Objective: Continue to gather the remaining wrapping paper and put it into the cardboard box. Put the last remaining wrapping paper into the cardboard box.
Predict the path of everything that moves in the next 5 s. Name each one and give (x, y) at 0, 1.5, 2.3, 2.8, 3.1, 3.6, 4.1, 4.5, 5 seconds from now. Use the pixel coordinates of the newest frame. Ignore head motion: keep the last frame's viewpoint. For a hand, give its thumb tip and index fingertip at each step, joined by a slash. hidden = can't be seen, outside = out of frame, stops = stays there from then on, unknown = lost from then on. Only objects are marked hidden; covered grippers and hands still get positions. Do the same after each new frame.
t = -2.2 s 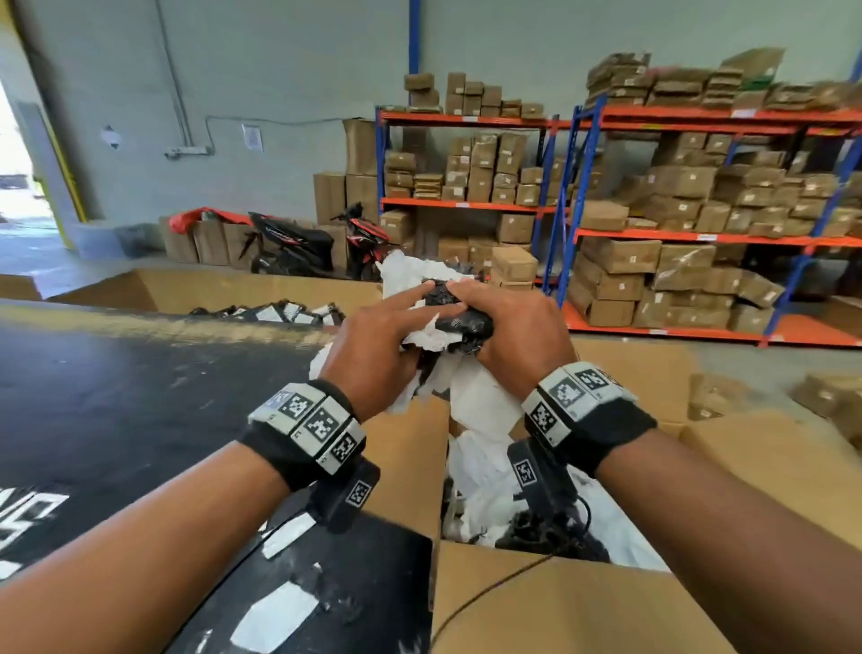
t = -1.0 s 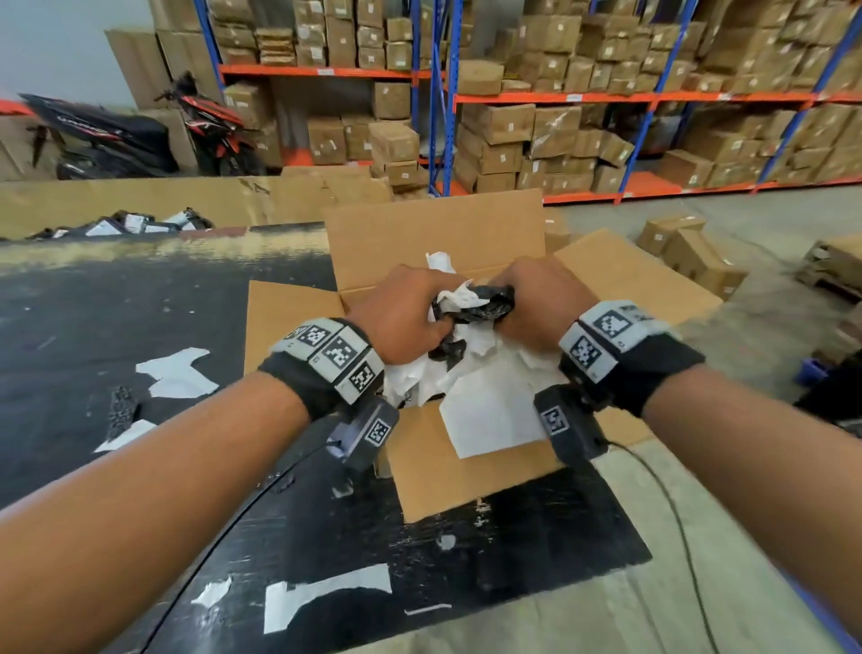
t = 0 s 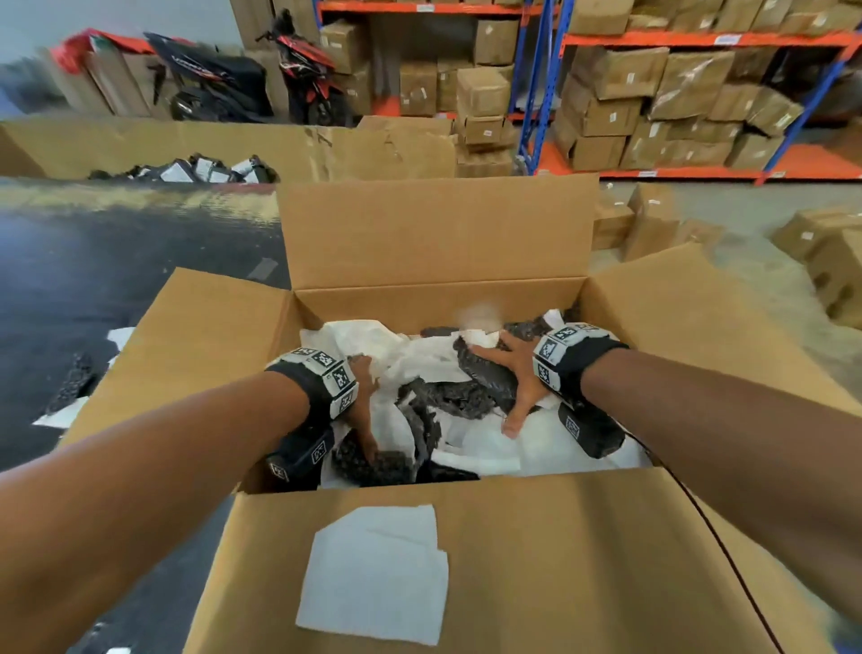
crumpled bundle of white and black wrapping paper: (442, 398) (436, 393) (439, 404) (406, 410) (396, 413) stops
white paper sheet: (374, 574) (370, 498) hidden hidden hidden hidden hidden hidden hidden
left hand: (373, 453)/(375, 370) (380, 453)/(409, 441) (368, 464)/(411, 355) (342, 462)/(364, 361) (335, 444)/(369, 349) (350, 375)/(368, 321) (171, 500)/(223, 411) outside outside
right hand: (510, 434)/(471, 346) (490, 437)/(429, 357) (505, 434)/(462, 355) (465, 424)/(435, 368) (462, 440)/(432, 350) (444, 353)/(450, 306) (219, 479)/(269, 386) outside outside/(71, 521)

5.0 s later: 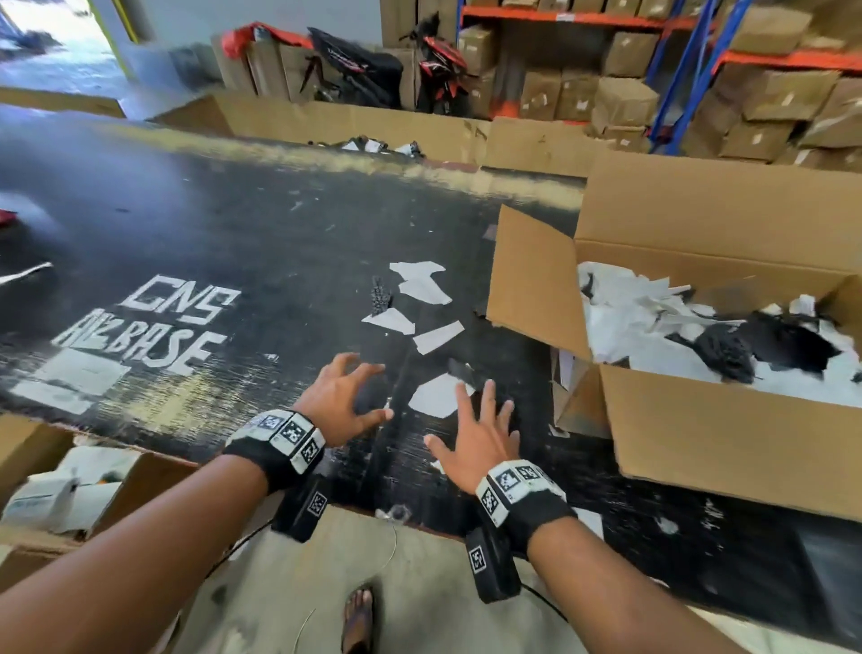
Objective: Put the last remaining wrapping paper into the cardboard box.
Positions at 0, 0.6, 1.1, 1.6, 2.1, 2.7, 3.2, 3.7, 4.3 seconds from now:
small bunch of white and black wrapping scraps: (418, 317) (397, 308) (410, 309) (395, 314) (390, 307) (391, 303) (388, 307) (385, 299) (379, 180)
left hand: (390, 412)/(381, 366) (386, 332)/(392, 285) (393, 323)/(426, 279) (376, 323)/(403, 295) (364, 328)/(396, 289) (373, 314)/(392, 280) (379, 334)/(394, 296) (366, 300)/(394, 292) (347, 203)/(378, 149)
right hand: (430, 437)/(461, 382) (405, 342)/(405, 324) (416, 318)/(440, 290) (396, 346)/(402, 316) (402, 351)/(400, 295) (393, 333)/(397, 278) (407, 311)/(390, 300) (402, 303)/(386, 291) (408, 184)/(387, 154)

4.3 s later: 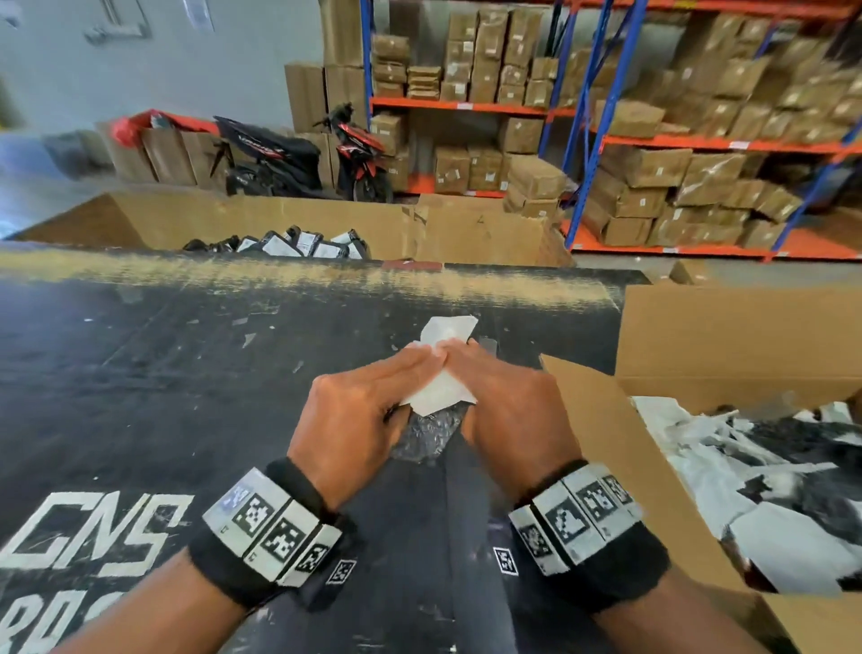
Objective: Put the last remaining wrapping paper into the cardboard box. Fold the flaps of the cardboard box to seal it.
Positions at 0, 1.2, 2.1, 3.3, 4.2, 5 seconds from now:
small bunch of white and black wrapping scraps: (438, 388) (821, 454) (856, 470) (772, 465) (807, 473) hidden
left hand: (387, 415)/(436, 351) (826, 488)/(795, 459) outside/(788, 396) (723, 513)/(702, 432) (751, 508)/(705, 441) (685, 489)/(602, 424)
right hand: (486, 395)/(440, 348) (861, 487)/(833, 458) outside/(823, 384) (846, 514)/(768, 431) (859, 500)/(777, 433) outside

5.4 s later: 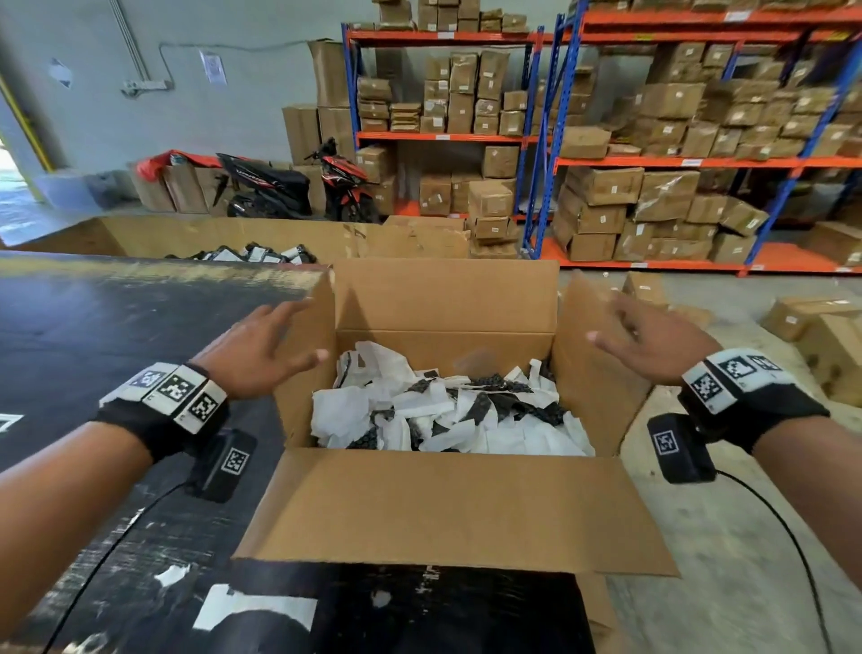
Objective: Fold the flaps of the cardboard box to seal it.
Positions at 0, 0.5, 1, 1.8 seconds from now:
cardboard box with flaps: (451, 418) (451, 423) (457, 408) (449, 401)
left hand: (328, 354)/(310, 300) (282, 503)/(314, 428) (326, 398)/(296, 349) (412, 424)/(413, 383)
right hand: (584, 330)/(608, 294) (628, 496)/(570, 425) (573, 414)/(590, 396) (493, 286)/(506, 259)

